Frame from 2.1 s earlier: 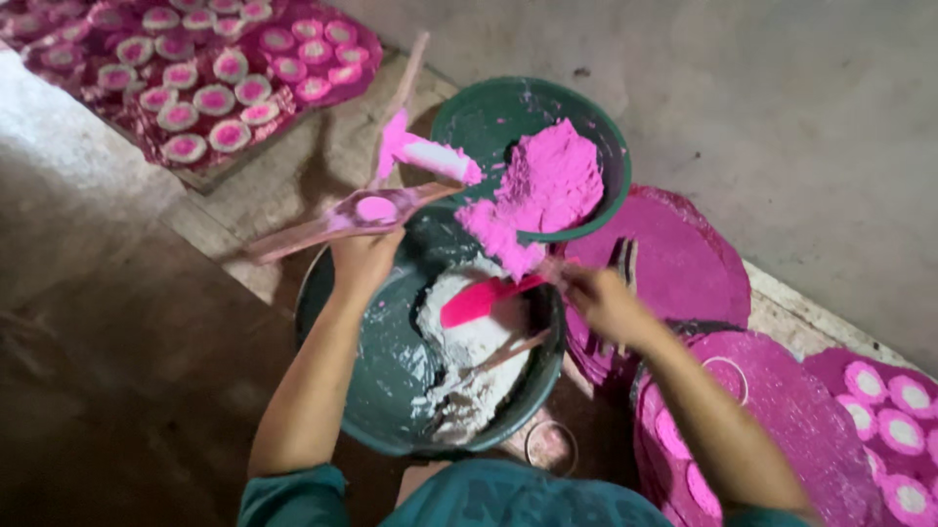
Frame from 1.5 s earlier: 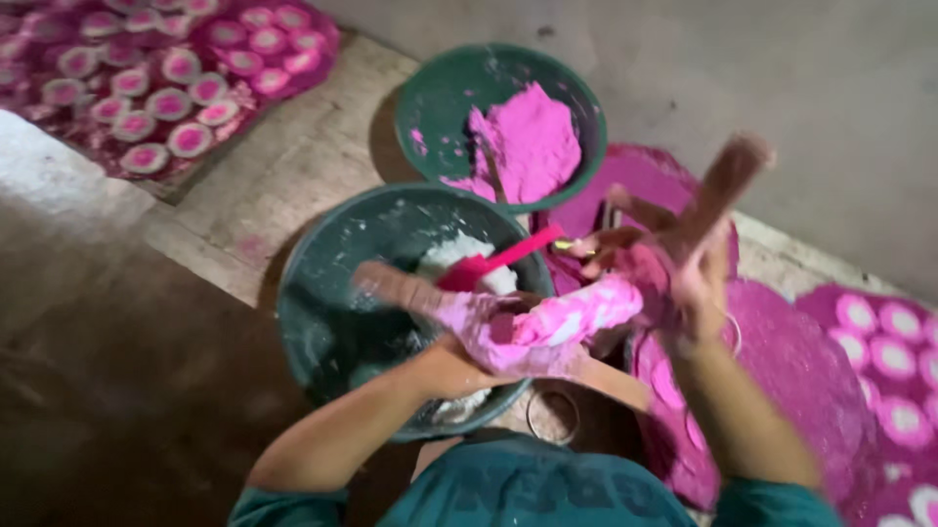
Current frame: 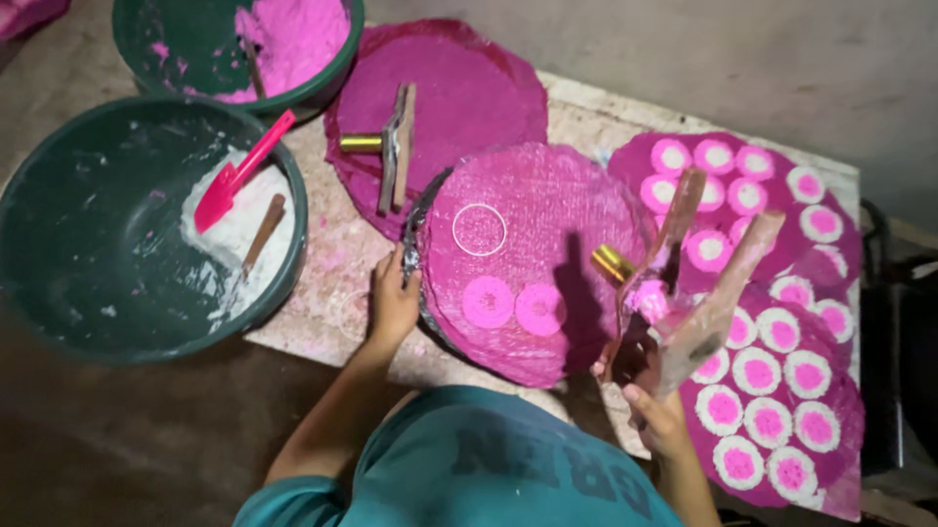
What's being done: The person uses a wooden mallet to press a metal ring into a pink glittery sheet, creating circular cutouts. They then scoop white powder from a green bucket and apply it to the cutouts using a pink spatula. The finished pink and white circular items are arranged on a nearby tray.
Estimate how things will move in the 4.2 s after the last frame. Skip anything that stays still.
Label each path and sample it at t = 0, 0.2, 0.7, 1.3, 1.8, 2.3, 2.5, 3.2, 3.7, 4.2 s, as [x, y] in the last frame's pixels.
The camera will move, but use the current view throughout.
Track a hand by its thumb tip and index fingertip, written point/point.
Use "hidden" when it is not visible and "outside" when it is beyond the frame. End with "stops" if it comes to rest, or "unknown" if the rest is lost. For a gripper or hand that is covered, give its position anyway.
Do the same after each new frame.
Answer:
wooden dough press with brass nozzle: [667, 300] [637, 288] [622, 279] [517, 246] [493, 222] [501, 224] [492, 217] [514, 214] [546, 217] [623, 241]
thin white ring: [479, 228] [479, 228] [460, 244] [457, 246] [455, 249] [455, 249] [455, 249] [455, 249] [455, 249] [467, 215]
round tray with glittery pink sheet: [531, 263] [530, 241] stops
left hand: [416, 271]/[398, 239] [437, 280]/[441, 246] [449, 282]/[457, 256] [408, 164]/[425, 149] [390, 143]/[404, 151] [409, 153]/[426, 154] [398, 134]/[418, 142] [424, 132]/[452, 130] [457, 223]/[451, 186] [475, 256]/[469, 171]
right hand: [628, 392]/[622, 343] [603, 377]/[603, 323] [587, 363]/[587, 323] [603, 276]/[576, 305] [537, 237]/[539, 294] [539, 242]/[549, 283] [522, 238]/[535, 267] [552, 240]/[557, 282] [571, 251]/[561, 264] [634, 293]/[601, 268]

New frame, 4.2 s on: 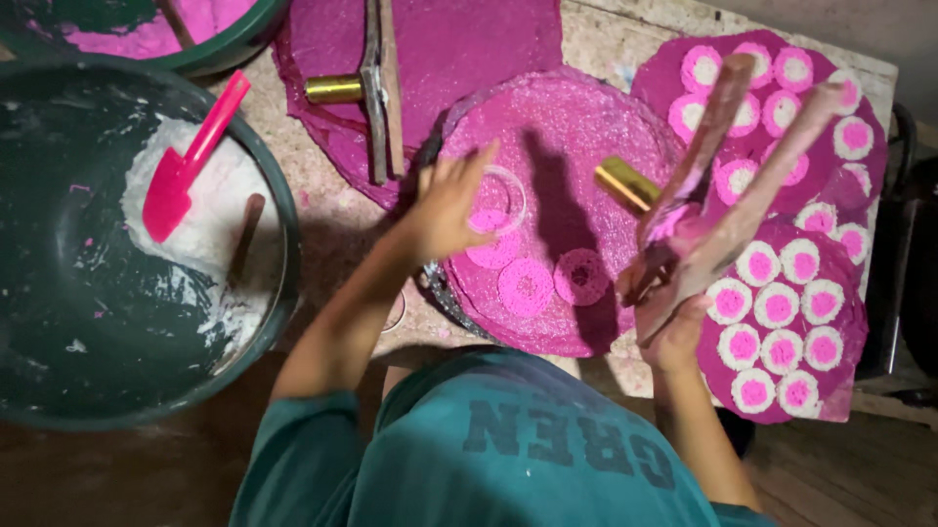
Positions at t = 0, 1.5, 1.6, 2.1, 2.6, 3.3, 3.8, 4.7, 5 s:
wooden dough press with brass nozzle: [689, 234] [551, 201] [538, 201] [535, 191] [523, 198] [627, 147] [728, 221] [556, 519] [334, 393]
thin white ring: [495, 201] hidden [490, 228] [490, 228] [490, 228] [490, 220] [531, 148] [517, 123] [517, 123]
left hand: [502, 240]/[490, 138] [408, 93]/[454, 121] [393, 88]/[436, 118] [421, 102]/[445, 124] [418, 104]/[439, 127] [488, 259]/[499, 170] [558, 209]/[569, 84] [482, 462]/[496, 440] [345, 403]/[361, 375]
right hand: [711, 306]/[654, 256] [598, 221]/[589, 273] [581, 219]/[581, 265] [569, 215]/[576, 233] [558, 221]/[568, 258] [657, 208]/[618, 210] [705, 296]/[670, 282] outside [483, 321]/[495, 327]

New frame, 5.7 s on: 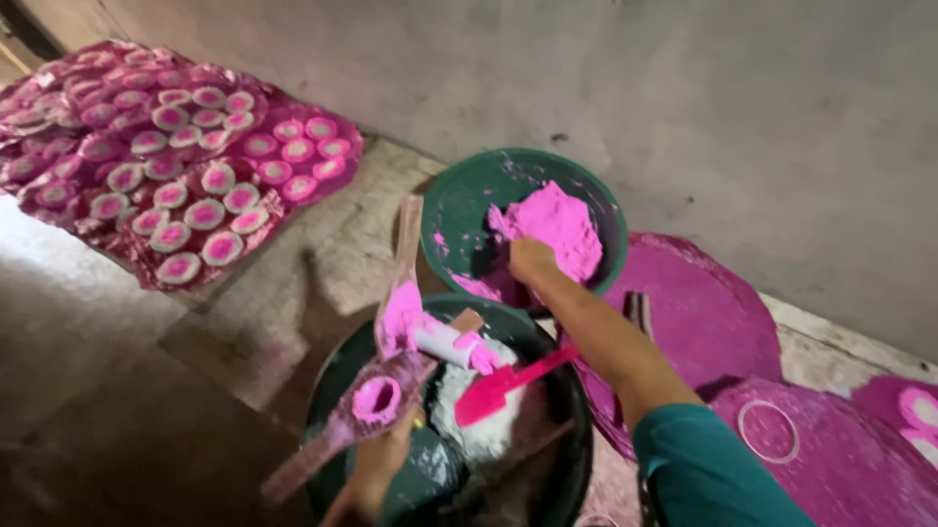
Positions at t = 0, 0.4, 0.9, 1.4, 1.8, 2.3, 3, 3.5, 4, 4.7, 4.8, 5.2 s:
wooden dough press with brass nozzle: [388, 366] [357, 371] [504, 410] [450, 409] [458, 414] [472, 420] [495, 463] [468, 436] [448, 408] [488, 415] [559, 450] outside
wooden spatula coated in pink dough: [506, 249] [555, 247] [558, 414] [551, 415] [543, 409] [572, 426] [529, 471] [474, 404] [522, 428] [581, 287] stops
left hand: [417, 401]/[417, 397] [387, 399]/[388, 397] [522, 437]/[520, 396] [472, 438]/[453, 399] [486, 426]/[468, 395] [484, 431]/[437, 378] [514, 516]/[502, 467] [498, 455]/[476, 422] [457, 419]/[411, 380] [493, 471]/[501, 458] [543, 513]/[575, 472] outside
right hand: [515, 260]/[518, 257] [581, 253]/[582, 251] [594, 445]/[575, 424] [591, 481]/[566, 443] [589, 472]/[564, 432] [594, 460]/[579, 442] outside/[568, 507] [550, 494]/[501, 449] [549, 474]/[532, 446] [595, 366]/[573, 258] [653, 398]/[586, 313] outside

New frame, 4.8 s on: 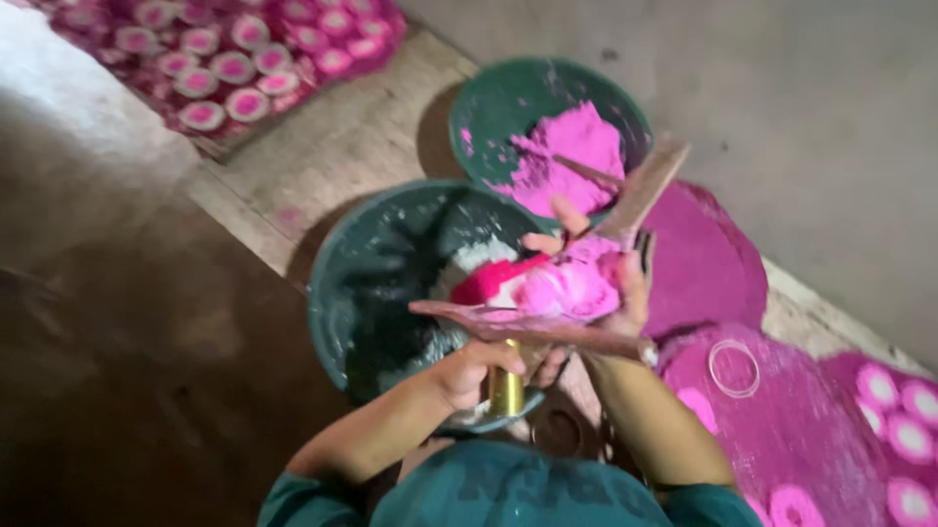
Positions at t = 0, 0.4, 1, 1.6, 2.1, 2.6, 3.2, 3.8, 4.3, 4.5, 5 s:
wooden dough press with brass nozzle: [542, 310] [630, 499] outside outside outside outside [808, 470] [782, 446] [786, 461] [797, 447] outside
thin white ring: [734, 367] [734, 367] [734, 367] [734, 367] [778, 456] [716, 462] stops
round tray with glittery pink sheet: [765, 432] [765, 432] [765, 432] [777, 519] [790, 494] [790, 494] [790, 494] [790, 494] [790, 494] [790, 494] [775, 498]
left hand: [514, 366]/[550, 342] [594, 513]/[610, 473] outside [627, 430]/[626, 390] [688, 467]/[695, 464] [773, 485]/[780, 443] [714, 341]/[734, 351] [702, 330]/[720, 341] [704, 342]/[721, 354] [717, 326]/[745, 340] [675, 421]/[679, 383]
right hand: [642, 260]/[597, 192] outside outside outside outside outside [857, 514]/outside [819, 485]/[804, 516] [826, 495]/outside [825, 479]/[803, 501] outside

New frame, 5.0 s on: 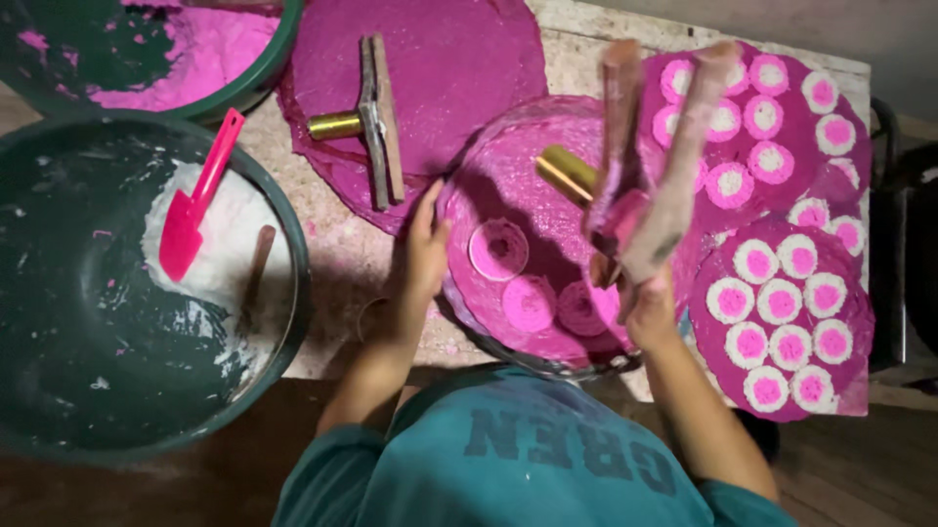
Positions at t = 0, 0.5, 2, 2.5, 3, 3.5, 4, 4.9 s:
wooden dough press with brass nozzle: [633, 217] [723, 279] [690, 253] [535, 182] [520, 174] [510, 179] [531, 167] [645, 206]
thin white ring: [498, 250] [516, 262] [503, 194] [488, 206] [488, 206] [488, 206] [488, 206] [494, 201]
round tray with glittery pink sheet: [564, 234] [560, 215] stops
left hand: [454, 220]/[441, 179] [515, 259]/[521, 219] [502, 200]/[488, 143] [394, 97]/[437, 120] [406, 109]/[432, 126] [398, 95]/[424, 119] [418, 94]/[480, 112] [483, 241]/[505, 153]
right hand: [662, 291]/[621, 239] [730, 352]/[666, 298] [704, 317]/[645, 292] [579, 189]/[587, 241] [557, 185]/[572, 217] [545, 189]/[549, 209] [572, 182]/[579, 206] [671, 254]/[625, 255]

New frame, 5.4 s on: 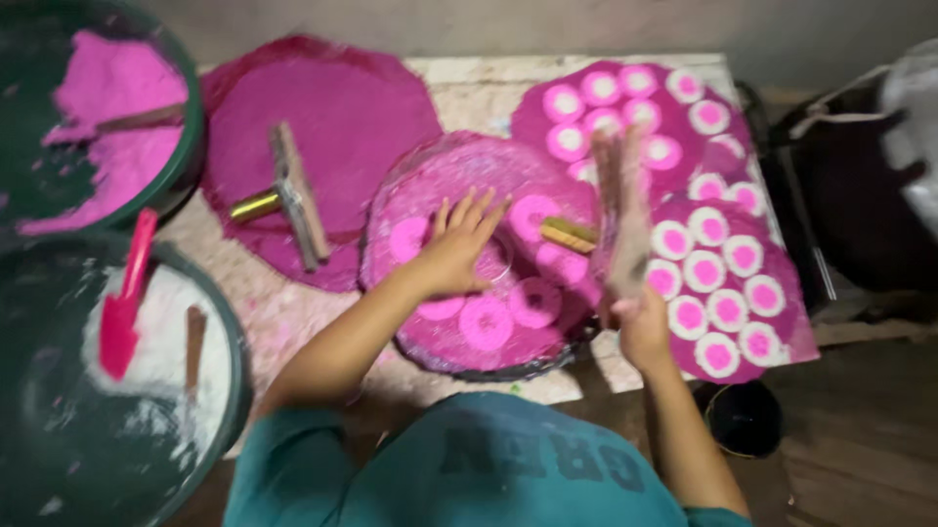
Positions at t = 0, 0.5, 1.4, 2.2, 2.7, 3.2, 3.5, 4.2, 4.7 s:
wooden dough press with brass nozzle: [619, 242] [549, 477] [129, 398] outside outside outside outside outside outside
wooden spatula coated in pink dough: [129, 122] [129, 122] [129, 122] [129, 122] [85, 146] [92, 199] [85, 212] outside outside
left hand: [495, 288]/[514, 191] [528, 474]/[535, 450] [166, 433]/[202, 422] outside outside outside outside outside outside
right hand: [619, 302]/[606, 295] [611, 487]/[615, 407] [183, 294]/[129, 292] [14, 114]/outside [118, 136]/[113, 130] [128, 201]/[126, 198] [108, 217]/[100, 213] outside [16, 305]/outside

